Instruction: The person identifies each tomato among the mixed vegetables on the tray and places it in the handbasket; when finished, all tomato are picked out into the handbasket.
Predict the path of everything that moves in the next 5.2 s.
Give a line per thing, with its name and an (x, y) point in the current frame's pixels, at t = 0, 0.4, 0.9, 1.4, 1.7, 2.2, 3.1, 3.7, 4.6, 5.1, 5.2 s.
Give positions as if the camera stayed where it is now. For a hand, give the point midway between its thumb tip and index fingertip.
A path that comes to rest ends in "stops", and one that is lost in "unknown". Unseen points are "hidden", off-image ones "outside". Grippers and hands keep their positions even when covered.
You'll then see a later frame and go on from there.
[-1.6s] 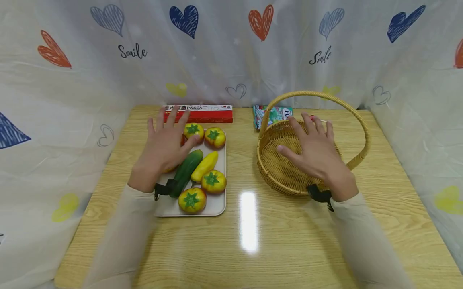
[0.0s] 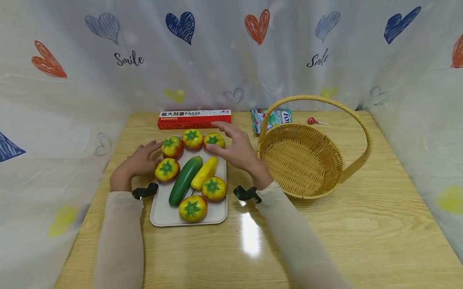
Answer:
yellow-red tomato: (214, 142) (214, 143) (213, 140) (206, 137) (223, 152) (284, 156) (272, 159) (269, 165) stops
right hand: (207, 136) (209, 141) (212, 138) (204, 136) (224, 150) (287, 157) (273, 157) (284, 163) (221, 181) (212, 188) (212, 188)

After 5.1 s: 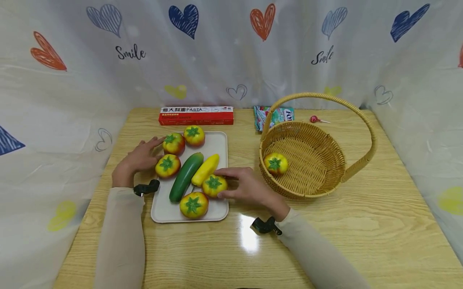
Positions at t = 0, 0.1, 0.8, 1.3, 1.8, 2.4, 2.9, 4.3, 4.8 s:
yellow-red tomato: (215, 186) (214, 186) (262, 178) (301, 175) (287, 176) (276, 167) stops
right hand: (214, 185) (214, 186) (264, 176) (303, 174) (287, 175) (281, 165) (271, 173) (194, 204) (197, 202)

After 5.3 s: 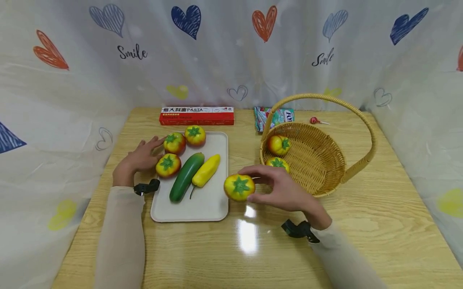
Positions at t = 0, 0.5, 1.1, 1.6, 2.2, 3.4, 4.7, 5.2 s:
yellow-red tomato: (239, 187) (300, 178) (287, 178) (279, 167) (274, 148) stops
yellow-red tomato: (195, 136) (195, 136) (195, 136) (195, 136) (195, 136) (195, 134) (291, 172) (299, 182)
right hand: (241, 187) (301, 178) (289, 178) (281, 168) (258, 166) (190, 132) (291, 170) (298, 179)

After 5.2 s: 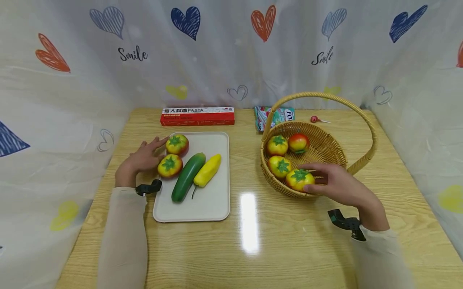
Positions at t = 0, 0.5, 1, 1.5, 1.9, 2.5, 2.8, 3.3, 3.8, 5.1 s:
yellow-red tomato: (300, 181) (282, 169) (282, 169) (278, 169) stops
yellow-red tomato: (177, 145) (177, 145) (177, 145) (177, 145) (177, 145) (177, 145) (176, 145) (182, 143) (246, 166) (287, 174)
right hand: (299, 178) (282, 169) (289, 166) (252, 162) (210, 149) (169, 135) (171, 140) (181, 141) (246, 165) (285, 172)

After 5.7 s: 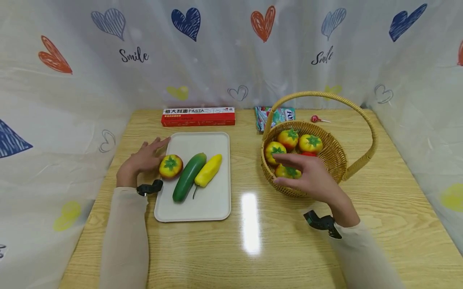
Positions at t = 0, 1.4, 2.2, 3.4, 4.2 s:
yellow-red tomato: (171, 167) (170, 168) (182, 162) (291, 152) (302, 154)
right hand: (272, 170) (166, 164) (180, 160) (291, 149) (301, 151)

